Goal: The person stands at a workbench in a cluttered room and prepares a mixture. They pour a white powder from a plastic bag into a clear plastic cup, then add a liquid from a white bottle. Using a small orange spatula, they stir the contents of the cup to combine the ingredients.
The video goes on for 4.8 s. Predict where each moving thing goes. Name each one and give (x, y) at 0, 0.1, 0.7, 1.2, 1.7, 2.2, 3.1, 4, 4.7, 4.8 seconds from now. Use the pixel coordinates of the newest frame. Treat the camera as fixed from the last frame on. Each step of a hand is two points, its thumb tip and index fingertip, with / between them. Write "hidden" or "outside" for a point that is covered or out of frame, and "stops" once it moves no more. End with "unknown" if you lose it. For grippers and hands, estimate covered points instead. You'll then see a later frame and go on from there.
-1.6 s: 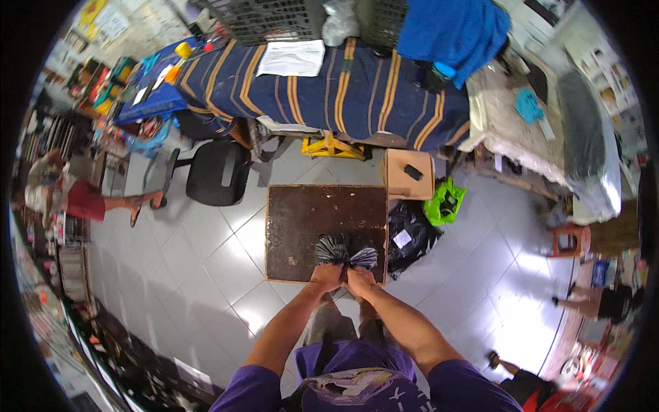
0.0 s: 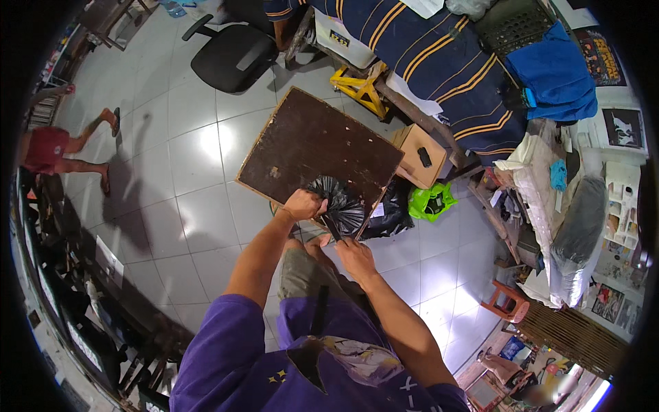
black plastic bag: (336, 205) (336, 206) (341, 204) (331, 195) (335, 204) (323, 212) (321, 225) (322, 223) (348, 209) (352, 208)
left hand: (324, 203)/(313, 205) (327, 204)/(315, 206) (335, 221)/(323, 219) (321, 210)/(320, 207) (336, 212)/(329, 220) (318, 232)/(303, 229) (298, 212)/(300, 206) (313, 209)/(321, 213) (342, 196)/(321, 197) (354, 201)/(328, 200)
right hand: (335, 247)/(339, 245) (337, 249)/(341, 247) (349, 230)/(358, 217) (338, 207)/(339, 191) (348, 205)/(349, 199) (339, 218)/(343, 207) (320, 213)/(317, 200) (324, 219)/(313, 204) (350, 202)/(336, 168) (354, 201)/(336, 171)

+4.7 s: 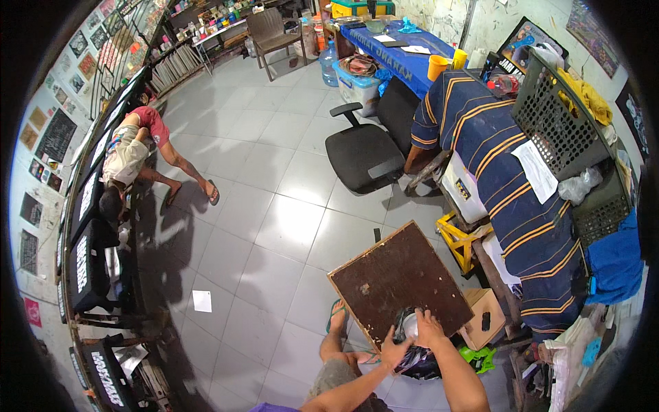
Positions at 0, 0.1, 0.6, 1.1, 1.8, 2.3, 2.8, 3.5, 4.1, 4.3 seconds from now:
black plastic bag: (412, 348) (415, 349) (417, 348) (422, 346) (413, 341) (398, 329) (392, 319) hidden hidden hidden
clear labelled jar of white ink: (412, 330) (412, 331) (408, 332) (427, 332) (423, 333) (420, 334) (399, 341) (191, 139) (208, 59) (201, 47)
clear round plastic lid: (412, 325) (413, 328) (410, 329) (430, 330) (430, 332) (430, 335) (400, 343) (169, 113) (187, 7) (201, 6)
left hand: (411, 335)/(391, 327) (419, 344)/(396, 332) (420, 363)/(402, 348) (408, 328)/(397, 310) (426, 328)/(421, 324) (412, 307)/(404, 303) (348, 316)/(344, 281) (217, 167)/(206, 134) (212, 68)/(215, 60) (211, 51)/(200, 51)
right hand: (415, 342)/(419, 310) (418, 343)/(417, 312) (417, 333)/(412, 313) (434, 334)/(432, 315) (405, 341)/(399, 329) (426, 354)/(433, 324) (387, 358)/(428, 320) (178, 151)/(194, 113) (206, 21)/(202, 28) (227, 8)/(216, 17)

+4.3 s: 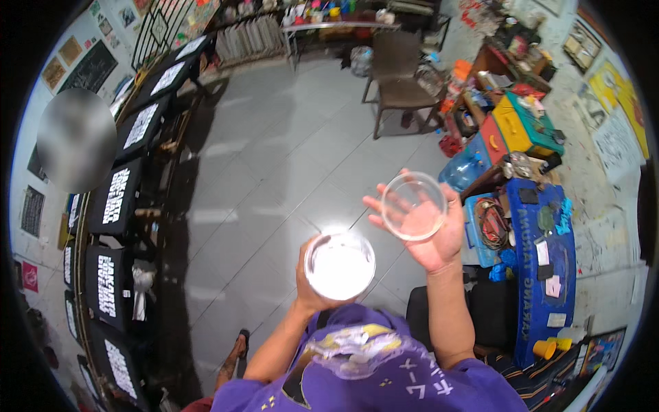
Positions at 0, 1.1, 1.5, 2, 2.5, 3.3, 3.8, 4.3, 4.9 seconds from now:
clear labelled jar of white ink: (340, 266) (302, 39) (320, 15) (338, 7) (345, 14) stops
clear round plastic lid: (414, 206) (341, 14) (359, 3) (365, 13) (366, 20) stops
white plastic cup: hidden (301, 11) (301, 11) (301, 11) (301, 11) (301, 11) (299, 18) (309, 9) outside
ink-covered orange spatula: hidden hidden (302, 17) (302, 17) (302, 17) (302, 17) (304, 18) (312, 11) outside
left hand: (361, 290)/(327, 238) (310, 55)/(292, 54) (324, 28)/(313, 24) (343, 18)/(335, 15) (350, 25)/(344, 22) (312, 16)/(309, 20) (305, 22)/(295, 24) (314, 12)/(305, 15) outside
right hand: (451, 182)/(404, 170) (357, 37)/(347, 42) (376, 28)/(371, 30) (380, 31)/(377, 34) (379, 36)/(378, 39) (376, 36)/(377, 39) (377, 37)/(376, 39) (367, 29)/(371, 33) outside

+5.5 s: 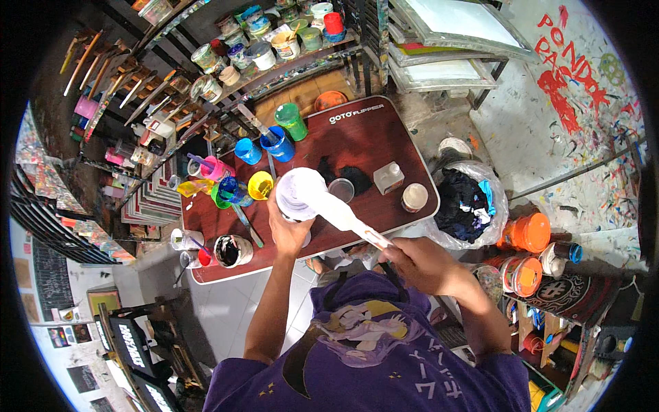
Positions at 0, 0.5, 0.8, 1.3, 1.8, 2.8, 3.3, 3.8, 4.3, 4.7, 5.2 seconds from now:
clear labelled jar of white ink: (288, 235) (288, 235) (288, 235) (288, 235) (294, 230) (250, 234) (241, 231) (236, 232) (213, 236) (219, 234) (223, 232)
white plastic cup: (299, 195) (336, 227) (331, 225) (330, 220) stops
ink-covered orange spatula: (348, 219) (371, 222) (366, 214) (376, 176) (372, 176) (295, 213) (302, 213) (290, 239) (271, 273) (274, 264) (289, 257)
left hand: (317, 211)/(279, 184) (359, 239)/(330, 223) (355, 231)/(326, 224) (317, 252)/(293, 255) (315, 238)/(290, 228) (265, 228)/(232, 213) (242, 217)/(224, 202) (234, 218)/(221, 206) (219, 213)/(190, 220) (222, 209)/(190, 218) (228, 212)/(192, 207)
right hand: (387, 252)/(387, 259) (407, 255)/(404, 268) (399, 241)/(397, 257) (399, 216)/(390, 222) (394, 214)/(387, 220) (344, 219)/(361, 207) (346, 227)/(365, 230) (330, 254)/(357, 276) (308, 280)/(335, 312) (309, 275)/(332, 309) (324, 272)/(343, 301)

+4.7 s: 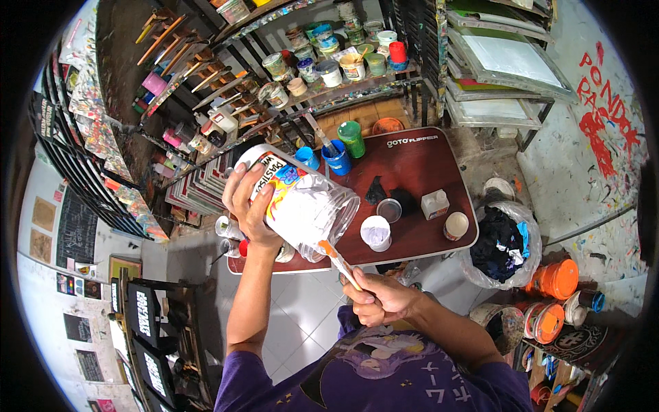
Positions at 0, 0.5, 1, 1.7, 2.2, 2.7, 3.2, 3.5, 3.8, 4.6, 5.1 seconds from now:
clear labelled jar of white ink: (298, 201) (298, 204) (298, 209) (347, 229) (355, 228) (358, 231) (366, 230) (370, 228) stops
ink-covered orange spatula: (328, 249) (342, 248) (362, 240) (410, 240) (401, 235) (396, 231) (392, 232) (395, 237) (403, 242) (419, 255) (420, 242)
left hand: (295, 190)/(269, 185) (297, 195)/(270, 180) (298, 210)/(283, 180) (328, 233)/(333, 208) (330, 226)/(336, 209) (333, 230)/(339, 215) (344, 232)/(352, 215) (349, 226)/(356, 211) (352, 224)/(359, 209) (355, 226)/(362, 212) (353, 231)/(358, 212)
right hand: (358, 265)/(372, 301) (370, 266)/(381, 298) (392, 259)/(406, 283) (441, 270)/(431, 259) (421, 242)/(438, 258) (409, 234)/(413, 236) (402, 243)/(405, 237) (419, 252)/(418, 239) (431, 255)/(429, 245) (453, 271)/(452, 257) (455, 270)/(454, 256)

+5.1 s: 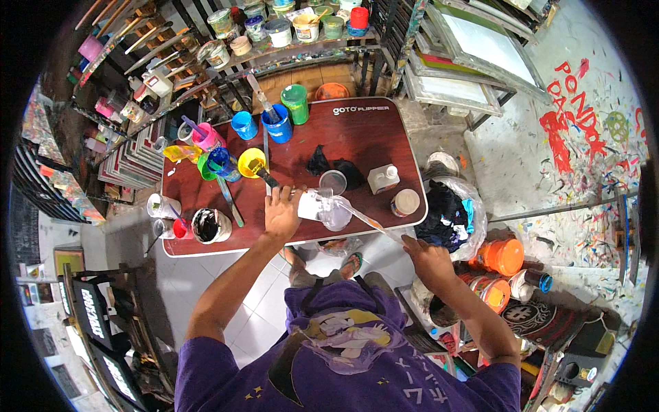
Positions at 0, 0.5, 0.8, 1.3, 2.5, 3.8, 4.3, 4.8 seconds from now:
clear labelled jar of white ink: (319, 207) (295, 204) (296, 203) (300, 203) (256, 205) (303, 201) (315, 205) (316, 209)
ink-covered orange spatula: (371, 222) (343, 210) (340, 196) (346, 191) (313, 240) (373, 231) (378, 223) (357, 215)
left hand: (295, 208)/(301, 187) (293, 219)/(286, 185) (292, 216)/(289, 181) (288, 209)/(294, 176) (248, 202)/(243, 196) (271, 200)/(301, 174) (286, 210)/(301, 182) (289, 204)/(298, 189)
right hand: (410, 253)/(408, 239) (397, 237)/(395, 222) (395, 217)/(397, 208) (380, 206)/(391, 205) (344, 253)/(360, 287) (401, 248)/(405, 258) (404, 238)/(413, 248) (375, 221)/(384, 224)

